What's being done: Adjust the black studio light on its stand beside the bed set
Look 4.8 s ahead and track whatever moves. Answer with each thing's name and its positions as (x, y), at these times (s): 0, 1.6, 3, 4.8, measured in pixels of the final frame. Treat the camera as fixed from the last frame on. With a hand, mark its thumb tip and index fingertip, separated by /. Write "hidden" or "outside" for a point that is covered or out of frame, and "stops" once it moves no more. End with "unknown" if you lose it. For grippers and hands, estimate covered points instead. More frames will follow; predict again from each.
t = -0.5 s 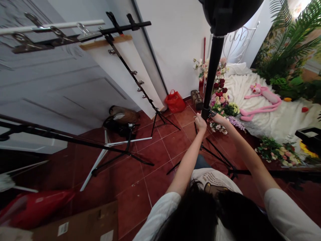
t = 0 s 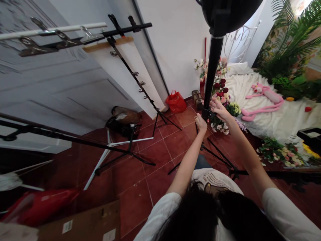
left hand: (199, 112)/(206, 115) (201, 104)/(208, 114) stops
right hand: (208, 107)/(208, 101) (196, 98)/(200, 101) (208, 113)/(209, 114) (207, 116)/(208, 120)

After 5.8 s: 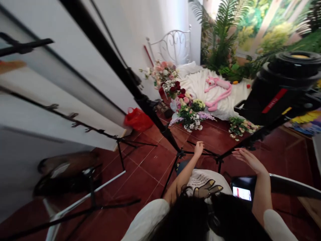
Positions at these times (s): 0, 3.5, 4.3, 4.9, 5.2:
black ZHEYU studio light on stand: (276, 94) (285, 73) (280, 73) (277, 77) (272, 79)
left hand: (201, 144)/(203, 142) (254, 125)/(258, 137) stops
right hand: (239, 150)/(235, 150) (271, 113)/(273, 113) (254, 145)/(255, 154) (255, 145)/(249, 153) (254, 146)/(248, 154)

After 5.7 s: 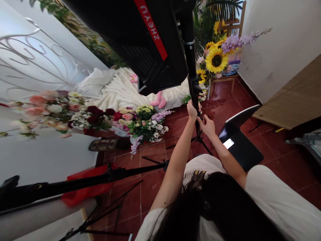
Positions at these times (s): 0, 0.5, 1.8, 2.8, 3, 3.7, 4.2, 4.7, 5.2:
black round-reflector studio light on stand: (65, 187) (65, 187) (65, 187) outside outside outside outside outside hidden
black ZHEYU studio light on stand: (155, 44) (155, 43) (147, 81) stops
left hand: (190, 95)/(197, 105) (189, 95)/(197, 107) (122, 177)/(130, 178) (56, 191)/(92, 174) (60, 190)/(93, 174) (61, 186)/(95, 173) (59, 188)/(94, 174) (60, 189)/(94, 174) (65, 184)/(90, 177)
right hand: (197, 117)/(203, 123) (200, 113)/(203, 124) (182, 130)/(190, 136) (124, 153)/(135, 155) (101, 163)/(117, 163) (107, 165)/(104, 165) (104, 165)/(106, 162) (71, 180)/(49, 167) outside

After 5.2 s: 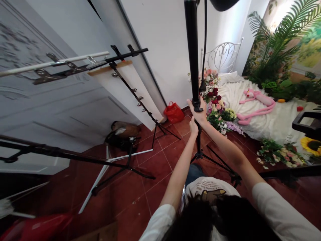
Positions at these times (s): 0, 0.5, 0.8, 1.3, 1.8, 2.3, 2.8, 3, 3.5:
black round-reflector studio light on stand: (194, 67) (196, 74) (196, 75) (196, 73) (196, 71) (196, 73) stops
left hand: (192, 114)/(197, 121) (194, 122)/(198, 123) stops
right hand: (186, 101)/(189, 98) (187, 119)/(190, 114) (188, 119)/(190, 115) (200, 127)/(200, 123) (203, 122)/(202, 124) (201, 121)/(202, 120) (203, 121)/(203, 125) (205, 121)/(201, 127) (204, 119)/(199, 125)

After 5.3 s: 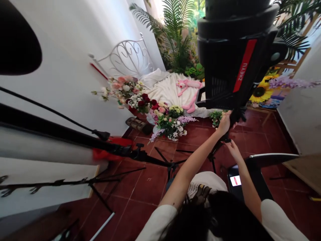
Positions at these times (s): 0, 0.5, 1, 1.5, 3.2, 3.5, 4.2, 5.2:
black ZHEYU studio light on stand: (235, 64) (232, 64) (225, 62) (224, 64) (249, 81) (237, 82) (250, 82) (247, 81)
right hand: (226, 141)/(224, 139) (229, 132)/(226, 143) (229, 137)/(230, 146) (230, 136)/(232, 145) (222, 118)/(227, 114) (221, 120)/(227, 118) (228, 130)/(233, 129) (228, 137)/(227, 144)

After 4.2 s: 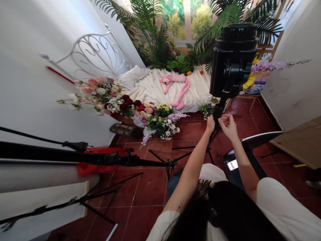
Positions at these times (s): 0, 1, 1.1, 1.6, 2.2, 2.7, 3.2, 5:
black round-reflector studio light on stand: (65, 156) (65, 156) (65, 156) (65, 156) (65, 156) (65, 156) (65, 156) outside
right hand: (218, 119)/(222, 117) (219, 126)/(219, 133) (217, 128)/(220, 133) (215, 127)/(222, 135) (216, 127)/(220, 135) (216, 125)/(219, 135) (202, 138)/(205, 148) (134, 148)/(129, 147)

